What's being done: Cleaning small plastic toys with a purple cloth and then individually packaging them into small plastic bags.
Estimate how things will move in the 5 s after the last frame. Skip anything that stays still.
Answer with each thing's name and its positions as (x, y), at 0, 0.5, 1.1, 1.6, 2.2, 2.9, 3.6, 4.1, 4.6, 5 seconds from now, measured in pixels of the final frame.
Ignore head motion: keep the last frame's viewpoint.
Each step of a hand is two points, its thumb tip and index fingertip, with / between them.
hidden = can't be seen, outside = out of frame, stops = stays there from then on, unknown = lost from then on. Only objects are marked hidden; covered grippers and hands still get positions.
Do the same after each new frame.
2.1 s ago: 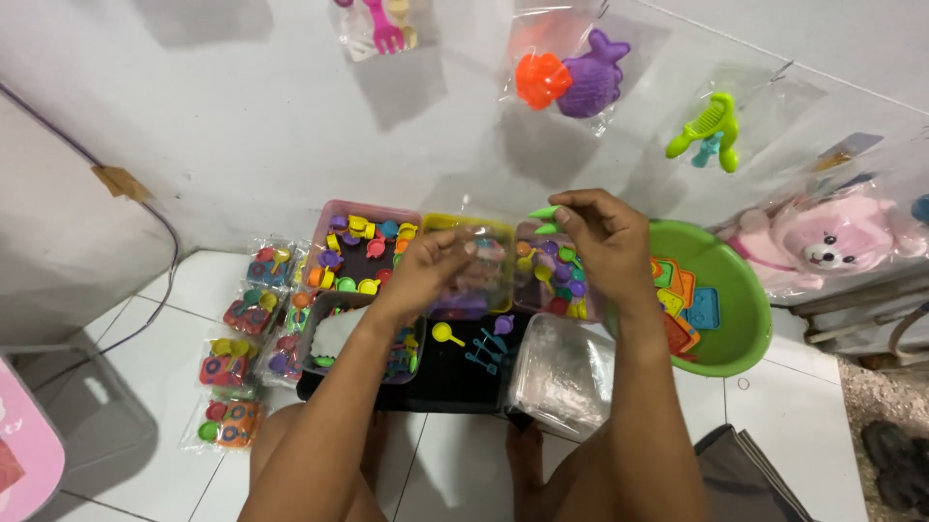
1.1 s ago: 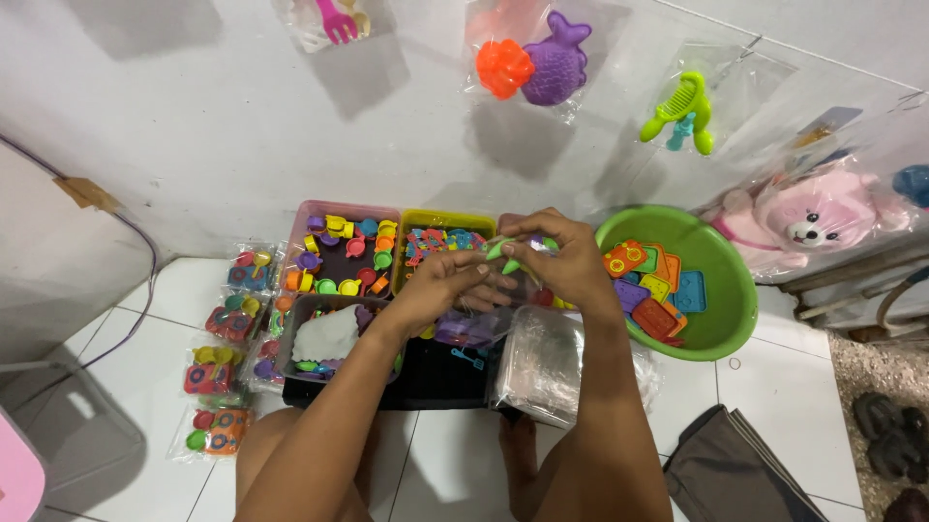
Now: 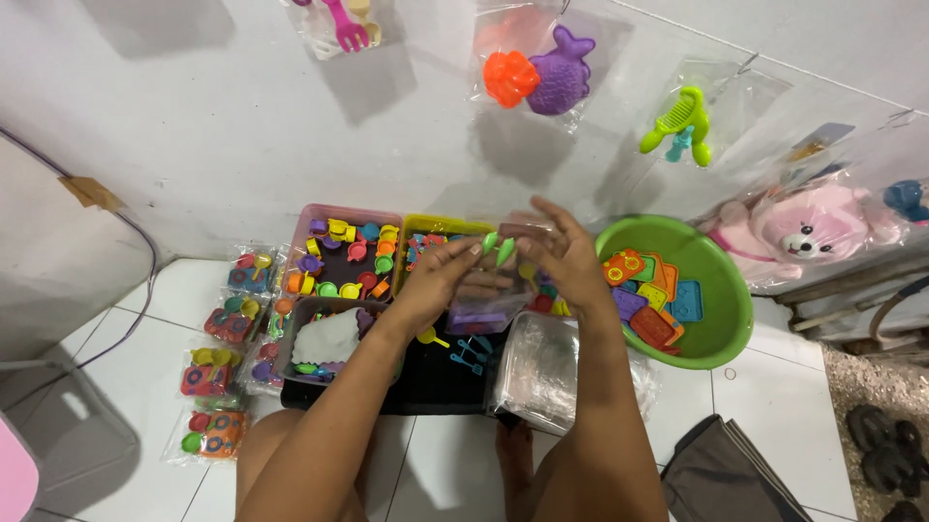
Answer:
clear plastic bag with purple toy tray: (491, 278) (493, 270) (510, 266) (524, 259) (510, 241) (506, 218) (516, 210) (524, 227) (517, 225) (506, 249)
pair of green toy vegetables: (498, 246) (502, 232) (491, 261) (504, 255) (492, 250) (495, 257) (502, 252) (507, 263) (503, 257) (503, 265)
left hand: (477, 250)/(495, 242) (495, 288)/(491, 236) (494, 289)/(506, 277) (499, 299)/(514, 278) (495, 291)/(504, 267) (484, 280)/(495, 270) (487, 269)/(502, 265) (474, 276)/(496, 271) (471, 263)/(491, 252) (473, 266)/(492, 254)
right hand: (518, 245)/(536, 196) (522, 231)/(518, 222) (515, 236)/(517, 210) (533, 225)/(531, 211) (524, 226)/(521, 220) (516, 241)/(516, 227) (521, 254)/(522, 242) (531, 248)/(529, 247) (521, 241)/(519, 229) (517, 237)/(512, 236)

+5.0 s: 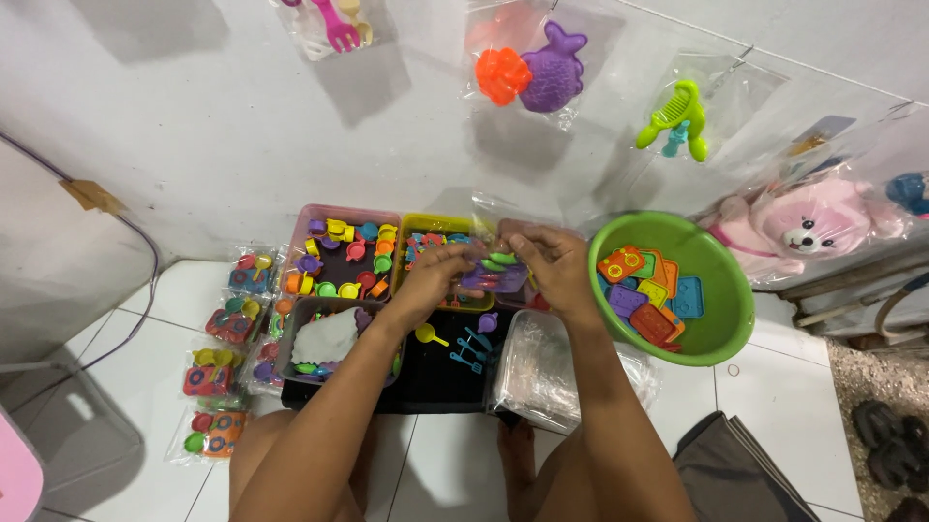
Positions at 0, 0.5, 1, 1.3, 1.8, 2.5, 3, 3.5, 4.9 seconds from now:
clear plastic bag with purple toy tray: (501, 246) (496, 248) (440, 259) (421, 238) (416, 253) (457, 257) (478, 271) (466, 283) (484, 292)
pair of green toy vegetables: (498, 262) (508, 272) (450, 285) (428, 276) (431, 283) (464, 308) (483, 319) hidden hidden
blue toy utensil set: (470, 349) (470, 349) (470, 349) (470, 349) (484, 309) (504, 254) (500, 246) (555, 217) (498, 242)
left hand: (469, 264)/(488, 252) (473, 263)/(485, 237) (426, 225)/(449, 209) (399, 218)/(423, 205) (392, 216)/(413, 196) (449, 251)/(456, 208) (478, 250)/(491, 237) (478, 256)/(486, 251) (493, 289)/(496, 276)
right hand: (511, 235)/(506, 234) (513, 231)/(511, 225) (469, 296)/(478, 266) (460, 358)/(464, 352) (468, 348)/(469, 353) (517, 236)/(509, 239) (508, 243)/(510, 245) (581, 217)/(593, 204) (514, 239)/(524, 222)

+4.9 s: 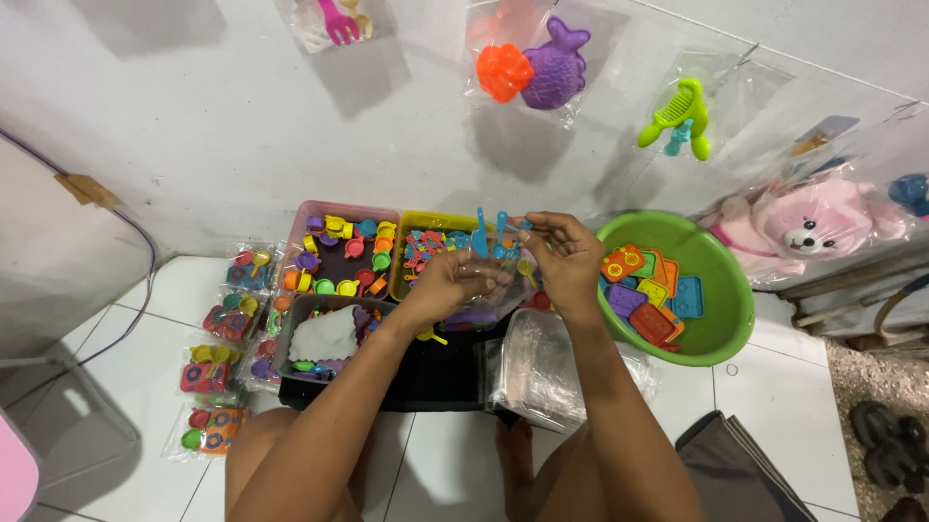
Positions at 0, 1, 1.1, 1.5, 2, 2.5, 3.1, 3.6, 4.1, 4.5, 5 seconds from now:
clear plastic bag with purple toy tray: (485, 287) (486, 284) (486, 284) (485, 281) (489, 275) (488, 265) (517, 264) (511, 256) (518, 252) (517, 240) (508, 235)
pair of green toy vegetables: hidden hidden hidden hidden (489, 316) (491, 304) (511, 319) (509, 321) (519, 318) (518, 315) (517, 304)
blue toy utensil set: (499, 236) (495, 248) (497, 246) (487, 255) (486, 258) (485, 255) (510, 276) (509, 260) stops
left hand: (494, 284)/(497, 271) (493, 278)/(498, 250) (492, 280)/(496, 253) (497, 273)/(497, 250) (492, 273)/(497, 253) (492, 290)/(493, 263) (492, 307)/(500, 290) (499, 298)/(514, 277) (505, 309)/(521, 287) (499, 306)/(510, 285) (492, 293)/(500, 278)
right hand: (516, 234)/(525, 217) (516, 236)/(526, 222) (518, 234)/(527, 220) (504, 245)/(512, 234) (489, 256)/(507, 209) (504, 235)/(507, 230) (534, 224)/(534, 215) (509, 246)/(511, 238) (509, 236)/(509, 224) (521, 234)/(518, 227) (511, 253)/(516, 237)

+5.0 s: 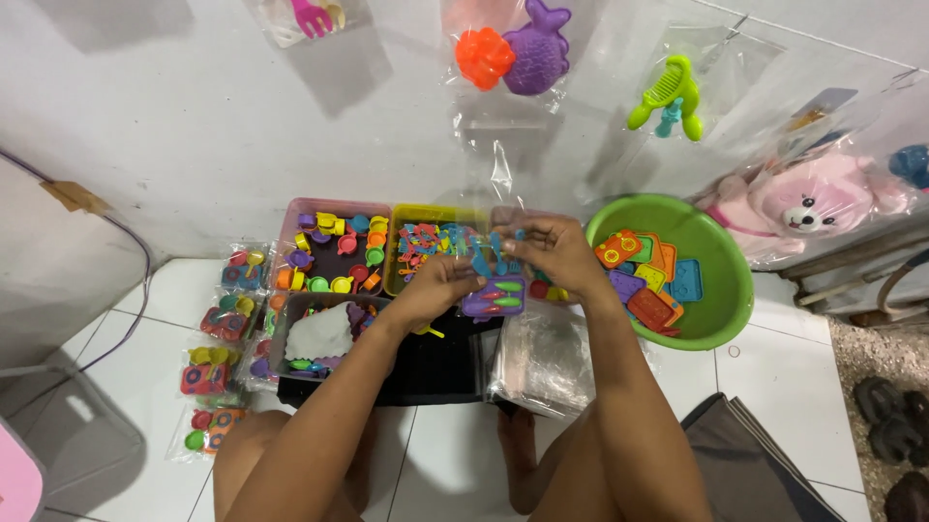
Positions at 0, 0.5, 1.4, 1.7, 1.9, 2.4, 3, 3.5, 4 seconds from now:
clear plastic bag with purple toy tray: (496, 225) (497, 212) (504, 218) (507, 216) (507, 216) (500, 207) (500, 204) (499, 207) (495, 243)
left hand: (483, 285)/(491, 269) (480, 279)/(486, 271) (478, 283)/(485, 273) (479, 279)/(487, 267) (472, 277)/(482, 262) (462, 271)/(475, 257) (464, 270)/(478, 252) (461, 274)/(476, 252) (459, 283)/(478, 253)
right hand: (499, 244)/(504, 226) (494, 240)/(500, 222) (485, 248)/(493, 227) (489, 240)/(500, 225) (497, 223)/(497, 222) (510, 215)/(506, 214) (511, 218)/(518, 222) (508, 218)/(510, 214) (502, 233)/(499, 224)

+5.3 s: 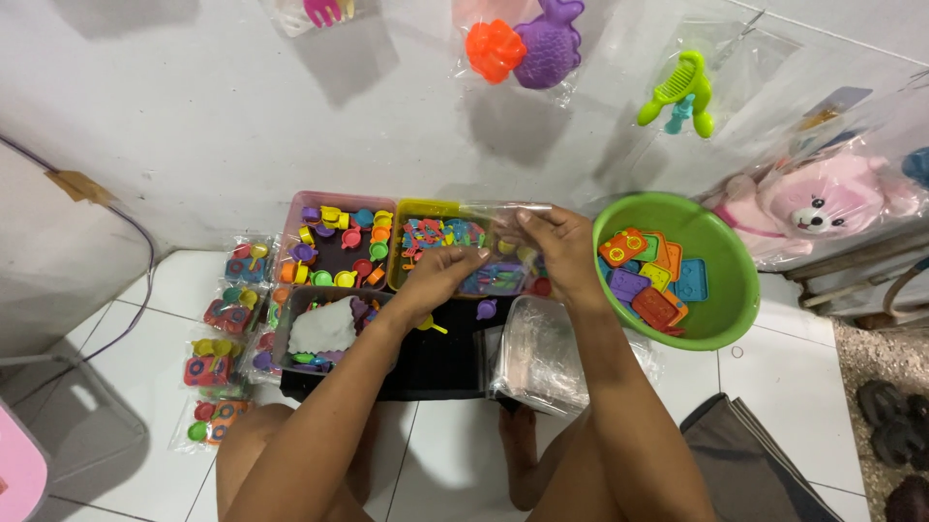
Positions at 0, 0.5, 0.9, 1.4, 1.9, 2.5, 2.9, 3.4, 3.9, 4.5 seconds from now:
clear plastic bag with purple toy tray: (505, 249) (515, 245) (471, 250) (414, 225) (387, 222) (404, 224) (440, 251) (467, 257) (469, 263) (469, 255)
blue toy utensil set: (496, 276) (508, 264) (471, 272) (422, 283) hidden hidden hidden hidden hidden hidden
yellow toy frying pan: (428, 323) (428, 323) (428, 323) (428, 323) (424, 320) (469, 296) (523, 180) (495, 213) (494, 249) (489, 245)
left hand: (484, 254)/(489, 261) (476, 246)/(460, 223) (480, 279)/(464, 200) (395, 208)/(414, 196) (376, 201)/(389, 195) (396, 211)/(409, 204) (445, 243)/(454, 238) (475, 248)/(486, 247) (472, 247)/(480, 243) (464, 238)/(475, 234)
right hand: (523, 216)/(519, 210) (546, 205)/(546, 195) (473, 239)/(460, 210) (474, 271)/(471, 269) (421, 323)/(426, 323) (465, 284)/(462, 281) (530, 201)/(523, 171) (483, 239)/(493, 208) (494, 226)/(502, 210) (493, 236)/(500, 228)

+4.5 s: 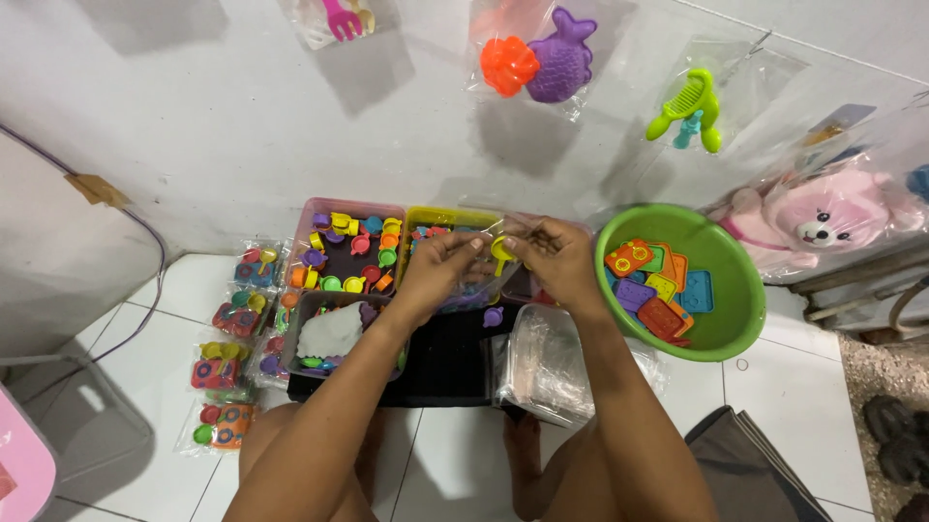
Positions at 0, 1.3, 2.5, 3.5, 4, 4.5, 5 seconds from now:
clear plastic bag with purple toy tray: (482, 261) (493, 255) (494, 248) (487, 238) (462, 222) (435, 200) (439, 198)
blue toy utensil set: hidden hidden hidden (488, 300) (469, 292) (440, 277) (440, 276)
yellow toy frying pan: (502, 251) (506, 246) (501, 274) (506, 276) (488, 269) (456, 259) (458, 256)
left hand: (478, 244)/(488, 241) (491, 293)/(500, 274) (488, 290)/(493, 270) (486, 303)/(495, 269) (472, 293)/(482, 254) (445, 272)/(446, 229) (450, 270)/(445, 220)
right hand: (506, 242)/(514, 235) (509, 241)/(516, 216) (496, 259)/(500, 231) (506, 258)/(506, 236) (502, 238)/(506, 225) (485, 324)/(490, 322) (482, 323)/(477, 327)

